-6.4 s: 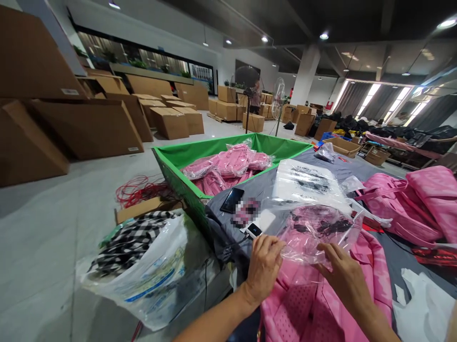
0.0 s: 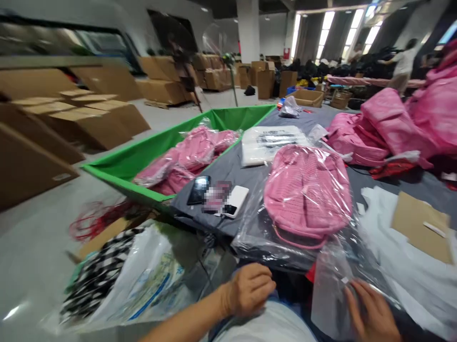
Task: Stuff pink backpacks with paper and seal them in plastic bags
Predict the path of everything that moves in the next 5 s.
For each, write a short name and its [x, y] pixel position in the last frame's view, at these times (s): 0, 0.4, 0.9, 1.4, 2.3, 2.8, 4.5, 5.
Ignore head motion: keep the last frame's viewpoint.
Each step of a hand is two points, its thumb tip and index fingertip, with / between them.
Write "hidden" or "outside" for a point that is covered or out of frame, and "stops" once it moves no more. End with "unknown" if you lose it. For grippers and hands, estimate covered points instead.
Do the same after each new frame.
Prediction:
clear plastic bag: [303, 207] [296, 210] [299, 207] [299, 207] [320, 215] [307, 208] hidden [295, 227]
left hand: [263, 281]/[273, 274] [316, 273]/[325, 277] [331, 283]/[343, 287] [337, 299]/[346, 302] unknown
right hand: [346, 293]/[342, 279] [323, 288]/[335, 269] [338, 311]/[339, 293] [350, 312]/[342, 322] [448, 288]/[429, 266] [400, 299]/[398, 286] outside [379, 305]/[381, 323]

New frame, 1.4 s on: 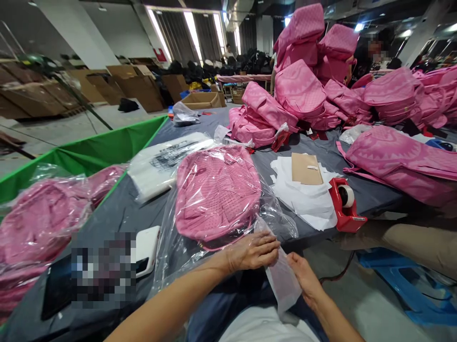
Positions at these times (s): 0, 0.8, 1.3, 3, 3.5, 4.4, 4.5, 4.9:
clear plastic bag: [218, 209] [228, 206] [221, 206] hidden [227, 227] [238, 226] [237, 224] [228, 216]
right hand: [282, 259]/[284, 268] [300, 204]/[292, 197] [295, 227]/[294, 218] [323, 245]/[323, 244] [293, 238]/[302, 247] [313, 235]/[314, 230] [310, 238]/[312, 231] [302, 221]/[305, 226]

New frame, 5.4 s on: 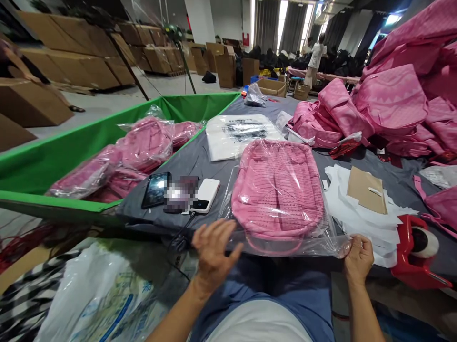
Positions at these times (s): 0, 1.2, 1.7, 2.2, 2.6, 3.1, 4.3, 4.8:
clear plastic bag: [277, 202] [277, 200] [271, 198] [269, 195] [272, 199] [277, 200] [280, 198] [280, 198]
left hand: [237, 239]/[232, 225] [265, 222]/[257, 231] [263, 228]/[257, 231] [260, 228]/[254, 230] [266, 228]/[256, 233] [266, 223]/[258, 230] [246, 218]/[243, 221] [248, 217]/[243, 222]
right hand: [356, 234]/[353, 238] [358, 236]/[354, 240] [452, 273]/[444, 284] [443, 266]/[443, 281] [399, 267]/[396, 288] [289, 230]/[294, 229] [376, 233]/[380, 239] unknown

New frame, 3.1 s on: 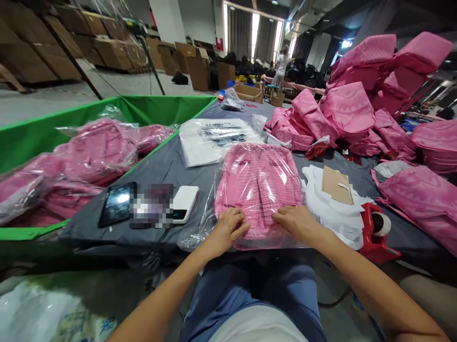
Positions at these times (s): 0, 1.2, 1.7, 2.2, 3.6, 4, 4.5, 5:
pink backpack: [258, 192] [260, 190] [260, 190] [261, 190] [261, 188] [263, 191] [274, 190] [125, 108]
clear plastic bag: [258, 199] [263, 198] [263, 198] [264, 198] [265, 197] [264, 201] [275, 195] [137, 121]
left hand: [249, 223]/[242, 231] [229, 221]/[226, 225] [230, 220]/[226, 226] [230, 219]/[225, 226] [230, 220]/[230, 223] [215, 190]/[212, 193] [243, 201]/[238, 182] outside
right hand: [272, 227]/[276, 225] [343, 218]/[346, 223] unknown

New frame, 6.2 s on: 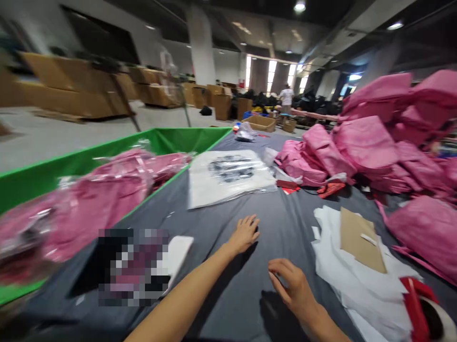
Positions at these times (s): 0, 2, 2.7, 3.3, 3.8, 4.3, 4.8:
pink backpack: [325, 152] [281, 283] hidden hidden hidden [258, 275] [267, 259]
right hand: [274, 274]/[267, 272] [337, 311]/[325, 315] outside unknown

